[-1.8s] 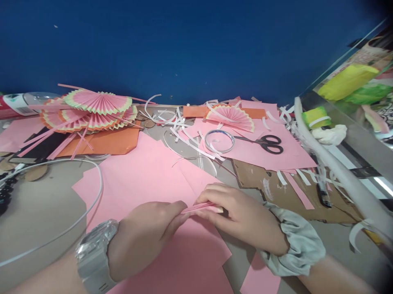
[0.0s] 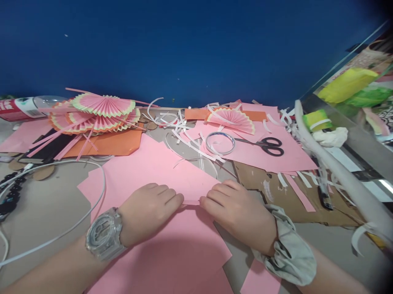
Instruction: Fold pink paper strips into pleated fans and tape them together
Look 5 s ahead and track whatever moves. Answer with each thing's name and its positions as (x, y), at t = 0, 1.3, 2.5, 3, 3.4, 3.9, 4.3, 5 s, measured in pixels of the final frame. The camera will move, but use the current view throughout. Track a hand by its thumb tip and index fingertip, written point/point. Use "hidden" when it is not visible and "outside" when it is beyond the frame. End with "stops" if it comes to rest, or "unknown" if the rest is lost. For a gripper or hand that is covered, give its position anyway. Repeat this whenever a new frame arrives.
pink pleated paper fan: (192, 203) (193, 195) (193, 187) (194, 180) (186, 238) (190, 213) (200, 197) (196, 219)
left hand: (184, 206)/(179, 203) (175, 194)/(180, 191) (163, 189)/(165, 187) (160, 180)/(160, 184) (180, 205)/(198, 207) (201, 215)/(199, 224) (202, 206)/(195, 204) (210, 189)/(213, 205)
right hand: (209, 202)/(205, 206) (213, 196)/(210, 199) (226, 186)/(229, 190) (233, 179)/(231, 181) (227, 188)/(225, 193) (201, 215)/(195, 198) (215, 195)/(208, 198) (216, 192)/(206, 188)

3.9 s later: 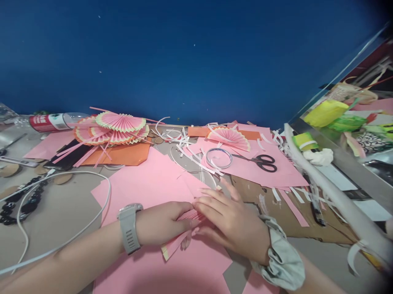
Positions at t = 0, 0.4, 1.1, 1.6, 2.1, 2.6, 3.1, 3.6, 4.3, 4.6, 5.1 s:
pink pleated paper fan: (192, 219) (201, 206) (197, 224) (191, 212) (188, 198) (185, 199) (185, 198) (193, 206) (191, 208) (191, 209) (189, 205)
left hand: (202, 221)/(199, 229) (202, 214)/(196, 212) (210, 198)/(212, 212) (196, 187)/(200, 195) (186, 176)/(189, 184) (184, 175)/(187, 180) (183, 175)/(187, 180) (193, 183)/(194, 189) (197, 184)/(202, 193) (195, 183)/(200, 194) (191, 179)/(194, 188)
right hand: (201, 222)/(196, 206) (214, 204)/(208, 207) (215, 201)/(206, 198) (210, 201)/(207, 200) (206, 201)/(201, 189) (205, 208)/(197, 208) (205, 209)/(197, 207) (200, 216)/(200, 209) (205, 211)/(202, 216) (202, 212)/(200, 217) (200, 212)/(196, 211)

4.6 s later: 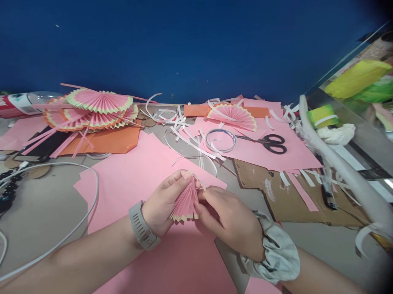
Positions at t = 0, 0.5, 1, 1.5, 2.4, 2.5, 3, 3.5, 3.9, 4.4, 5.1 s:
pink pleated paper fan: (187, 202) (185, 197) (180, 188) (179, 188) (183, 191) (186, 191) (203, 204) (204, 207) (209, 198) (207, 194) (208, 193)
left hand: (192, 171)/(198, 185) (186, 168)/(191, 178) (177, 159)/(187, 164) (176, 160)/(183, 165) (176, 160)/(184, 167) (171, 158)/(187, 166) (214, 216)/(221, 187) (201, 201)/(211, 183) (202, 196)/(208, 182) (203, 199)/(209, 186) (199, 195)/(206, 191)
right hand: (200, 203)/(198, 208) (198, 203)/(194, 202) (199, 201)/(191, 192) (208, 198)/(194, 192) (206, 200)/(201, 198) (209, 198)/(203, 194) (218, 202)/(210, 191) (220, 198)/(215, 191) (227, 191)/(216, 182) (206, 206)/(212, 171) (220, 195)/(219, 191)

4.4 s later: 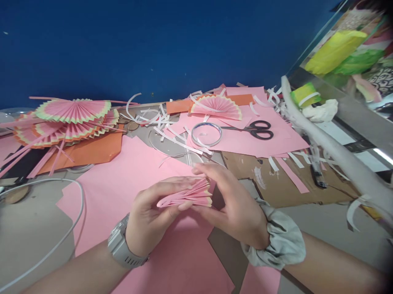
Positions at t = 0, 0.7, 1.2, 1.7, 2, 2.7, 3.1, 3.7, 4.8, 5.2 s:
pink pleated paper fan: (189, 195) (192, 193) (193, 196) (192, 196) (190, 194) (195, 186) (194, 187) (193, 182) (193, 187) (191, 183)
left hand: (187, 201)/(188, 187) (185, 196)/(190, 191) (190, 199)/(195, 194) (188, 199)/(191, 198) (189, 198)/(189, 195) (183, 194)/(182, 190) (180, 196)/(181, 196) (179, 190)/(174, 195) (178, 183)/(180, 190) (174, 173)/(175, 192)
right hand: (191, 208)/(193, 170) (204, 194)/(203, 189) (202, 199)/(201, 193) (199, 200)/(199, 191) (204, 194)/(204, 193) (208, 185)/(209, 182) (205, 182)/(205, 183) (206, 181)/(208, 181) (206, 190)/(204, 184) (198, 192)/(199, 177)

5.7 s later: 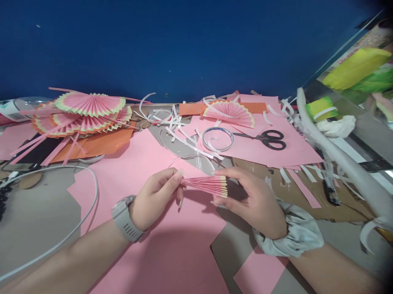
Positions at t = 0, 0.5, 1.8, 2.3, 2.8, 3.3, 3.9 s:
pink pleated paper fan: (204, 184) (199, 195) (197, 208) (197, 229) (178, 229) (169, 231) (175, 214)
left hand: (182, 171)/(181, 194) (183, 171)/(183, 192) (188, 176)/(179, 198) (197, 196)/(194, 208) (195, 206)/(194, 215) (187, 185)/(195, 200) (185, 174)/(188, 191)
right hand: (214, 198)/(214, 173) (221, 184)/(214, 175) (214, 192)/(213, 174) (214, 191)/(213, 192) (198, 170)/(206, 177) (187, 162)/(188, 164) (230, 149)/(228, 160)

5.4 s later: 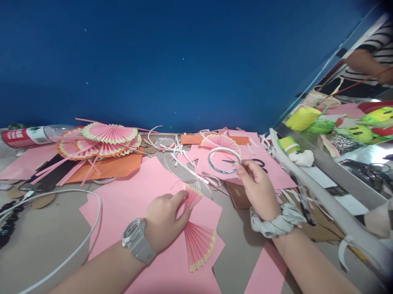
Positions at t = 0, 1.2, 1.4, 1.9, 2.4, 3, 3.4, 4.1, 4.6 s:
pink pleated paper fan: (196, 231) (197, 240) (197, 240) (197, 240) (197, 240) (197, 240) (197, 240) (189, 227) (177, 221)
thin roll of tape: (224, 161) (198, 199) (203, 203) (203, 208) (208, 213) (208, 201) (222, 183) (220, 188) (215, 193)
left hand: (189, 205)/(188, 197) (201, 226)/(197, 229) (198, 222)/(198, 221) (194, 216)/(198, 211) (189, 216)/(196, 210) (190, 212)/(190, 213) (193, 211)/(189, 222) (189, 203)/(187, 209) (189, 193)/(190, 198)
right hand: (237, 166)/(235, 168) (209, 217)/(199, 208) (214, 216)/(205, 213) (212, 220)/(203, 209) (221, 230)/(211, 211) (208, 223)/(207, 221) (216, 199)/(214, 196) (216, 207)/(211, 200) (212, 215)/(204, 210)

